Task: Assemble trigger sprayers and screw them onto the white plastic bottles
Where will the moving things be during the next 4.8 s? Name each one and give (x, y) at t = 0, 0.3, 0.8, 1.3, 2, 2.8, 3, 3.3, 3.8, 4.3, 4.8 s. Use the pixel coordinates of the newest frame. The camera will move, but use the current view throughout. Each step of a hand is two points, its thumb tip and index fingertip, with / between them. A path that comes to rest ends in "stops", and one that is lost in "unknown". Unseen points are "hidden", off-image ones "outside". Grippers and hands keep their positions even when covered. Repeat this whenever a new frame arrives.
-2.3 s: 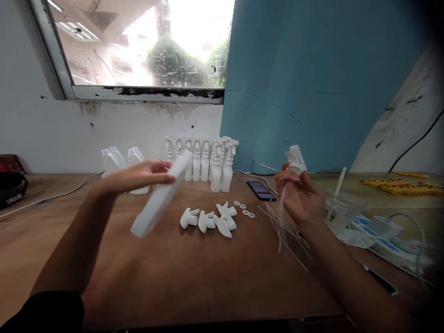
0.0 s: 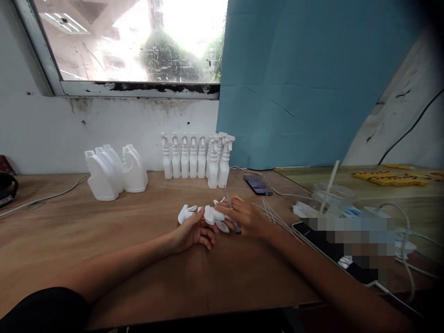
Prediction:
white trigger sprayer: (214, 217) (210, 222) (198, 217) (201, 217) (199, 219) (212, 230) (218, 239) (219, 241) (219, 244) (214, 243) (213, 241)
small screwdriver: (232, 213) (235, 209) (247, 218) (235, 235) (230, 238) (257, 195) (256, 194) (237, 198) (224, 195) (256, 182) (259, 203)
left hand: (203, 206)/(217, 224) (209, 219)/(215, 220) (201, 205)/(198, 209) (206, 209)/(199, 211) (203, 206)/(203, 214) (213, 229)/(210, 220) (220, 246)/(220, 232) (222, 248)/(226, 234) (223, 248)/(230, 233) (221, 244)/(225, 237) (208, 187)/(208, 185)
right hand: (225, 218)/(214, 210) (225, 221)/(218, 202) (233, 215)/(224, 217) (223, 228)/(217, 234) (218, 234)/(206, 232) (245, 190)/(241, 193) (241, 192)/(239, 193) (225, 195)/(223, 204) (217, 197)/(217, 199) (251, 182)/(256, 195) (260, 211)/(264, 209)

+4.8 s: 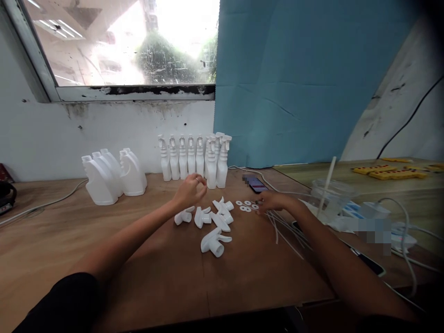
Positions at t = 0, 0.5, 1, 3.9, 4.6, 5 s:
white plastic bottle: (212, 170) (210, 171) (206, 183) hidden (124, 183) (124, 183)
white trigger sprayer: (212, 142) (212, 142) (233, 142) (255, 168) (255, 173) (251, 173)
small screwdriver: (258, 202) (260, 190) (254, 179) (270, 189) (265, 181) (261, 179)
left hand: (207, 188)/(206, 186) (215, 174)/(206, 165) (198, 175)/(204, 169) unknown
right hand: (260, 210)/(264, 208) (260, 196)/(267, 199) (244, 179)/(239, 175) (259, 167)/(266, 177) (257, 176)/(256, 173) (254, 176)/(252, 174)

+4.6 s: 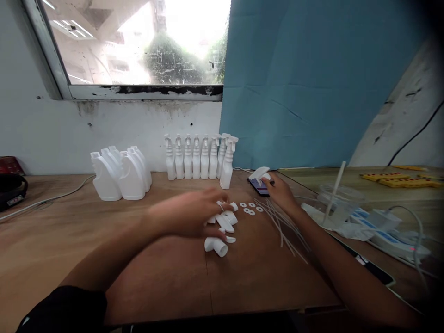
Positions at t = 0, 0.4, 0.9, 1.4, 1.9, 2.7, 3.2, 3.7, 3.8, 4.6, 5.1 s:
white trigger sprayer: (260, 175) (257, 174) (244, 181) (216, 218) (209, 217) (212, 217) (215, 225) (211, 223) (210, 222) (218, 226) (224, 243)
white trigger sprayer: (205, 215) (205, 215) (190, 203) stops
white trigger sprayer: (229, 206) (228, 205) (215, 194) stops
small screwdriver: (271, 183) (267, 181) (261, 184) (233, 211) (243, 207) (246, 221) (248, 211) (242, 211) (242, 217) (257, 190) (256, 196)
left hand: (228, 237)/(235, 212) (251, 258)/(251, 230) (231, 220)/(229, 210) (212, 211)/(216, 214) (207, 204)/(212, 218) (208, 206)/(213, 214) (213, 212)/(216, 221) (210, 208)/(214, 230) (210, 207)/(213, 231) (219, 224)/(217, 224) (230, 249)/(230, 229)
right hand: (263, 178)/(261, 175) (260, 178)/(258, 176) (249, 179)/(251, 187) (218, 213)/(220, 215) (243, 192)/(237, 208) (227, 210)/(238, 226) (234, 199)/(238, 214) (231, 198)/(232, 211) (229, 210)/(225, 214) (241, 185)/(242, 199) unknown

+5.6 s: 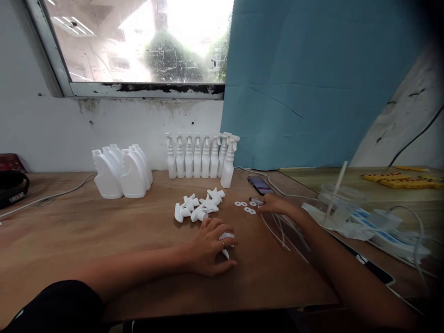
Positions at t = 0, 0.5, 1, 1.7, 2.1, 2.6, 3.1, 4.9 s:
white plastic bottle: (228, 170) (228, 170) (228, 170) (227, 163) (190, 187) (188, 197) (183, 193) hidden
white trigger sprayer: (226, 241) (222, 234) (218, 235) (208, 228) stops
white trigger sprayer: (233, 141) (233, 141) (233, 141) (235, 123) (192, 125) (214, 147) (208, 148) hidden
small screwdriver: (257, 201) (263, 197) (242, 164) (243, 146) (230, 157) (235, 161) (230, 158) hidden
left hand: (234, 264)/(238, 245) (220, 244)/(225, 242) (221, 246)/(226, 246) (214, 201)/(212, 180) (202, 182)/(194, 161) (208, 193)/(198, 165) (199, 189)/(197, 165) unknown
right hand: (260, 212)/(264, 211) (267, 208)/(271, 208) (234, 169)/(239, 170) (225, 149)/(235, 146) (204, 156)/(206, 152) (202, 157)/(206, 154) (201, 165)/(205, 154) unknown

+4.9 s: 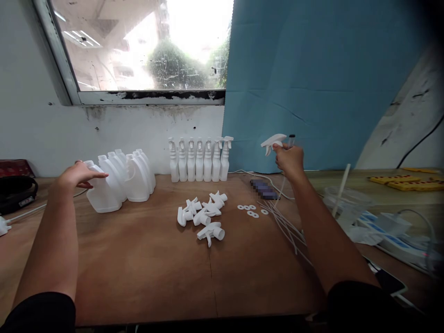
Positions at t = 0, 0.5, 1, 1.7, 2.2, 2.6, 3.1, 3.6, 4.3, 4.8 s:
white trigger sprayer: hidden (263, 157) (267, 172) (213, 212) (196, 224) (198, 221) (196, 223) (193, 222) (182, 205) (173, 206)
small screwdriver: hidden (279, 153) (277, 168) (235, 195) (233, 220) (234, 227) (229, 232) (230, 232) (250, 204) (259, 194)

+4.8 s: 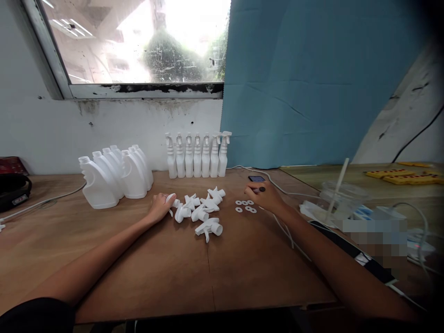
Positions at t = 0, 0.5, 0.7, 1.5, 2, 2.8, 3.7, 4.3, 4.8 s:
white plastic bottle: (171, 164) (171, 164) (173, 162) (200, 188) (208, 199) (206, 208) (147, 178) (127, 185) (127, 187)
white trigger sprayer: (169, 139) (169, 139) (171, 138) (233, 146) (245, 173) (251, 174) (301, 147) (267, 168) (265, 170)
small screwdriver: (257, 190) (255, 190) (253, 192) (258, 182) (262, 187) (256, 189) (275, 179) (283, 175) (277, 178)
left hand: (176, 196)/(172, 201) (180, 180)/(174, 172) (178, 165)/(168, 157) (186, 175)/(195, 173) (221, 216)/(214, 187) (219, 214)/(220, 192) (153, 175)/(139, 138) (141, 173)/(116, 152) (144, 175)/(116, 154)
right hand: (249, 188)/(254, 197) (249, 188)/(252, 196) (247, 188)/(250, 197) (245, 177)/(237, 178) (240, 176)/(241, 182) (240, 183)/(235, 176) (303, 151)/(293, 150) (266, 169)/(275, 177) (263, 173)/(264, 173)

